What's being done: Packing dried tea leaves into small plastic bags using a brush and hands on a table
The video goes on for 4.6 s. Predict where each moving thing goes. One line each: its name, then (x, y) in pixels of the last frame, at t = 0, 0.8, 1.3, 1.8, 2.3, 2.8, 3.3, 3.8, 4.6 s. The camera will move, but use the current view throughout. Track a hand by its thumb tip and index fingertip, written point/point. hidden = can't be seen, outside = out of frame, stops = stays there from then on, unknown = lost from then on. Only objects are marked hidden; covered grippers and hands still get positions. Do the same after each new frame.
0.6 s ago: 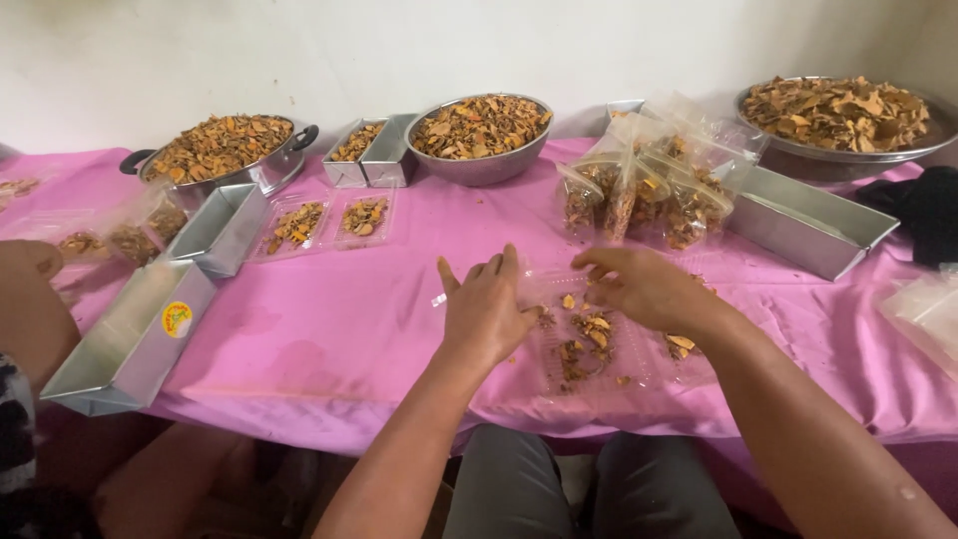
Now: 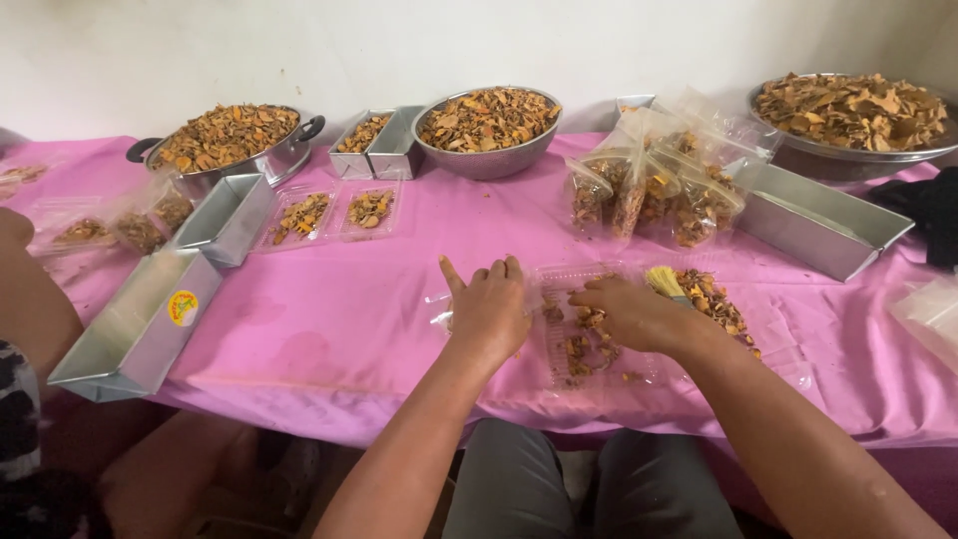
small clear plastic bag: (449, 307) (565, 291) (567, 280) (530, 263) (529, 269) (524, 269) (523, 272) (529, 277) (548, 291)
pinch of dried tea leaves: (590, 316) (602, 261) hidden hidden hidden hidden hidden hidden hidden
left hand: (525, 316)/(508, 262) (573, 316)/(547, 218) (596, 309)/(528, 203) (563, 283)/(470, 197) (562, 289)/(474, 202) (558, 285)/(467, 205) (557, 284)/(464, 210) (559, 291)/(471, 216) (557, 302)/(532, 209)
right hand: (606, 326)/(576, 311) (579, 278)/(581, 252) (601, 261)/(572, 239) (603, 286)/(596, 288) (613, 277)/(592, 269) (560, 313)/(552, 294) (556, 369)/(551, 360) (566, 349)/(560, 343) (590, 322)/(573, 321)

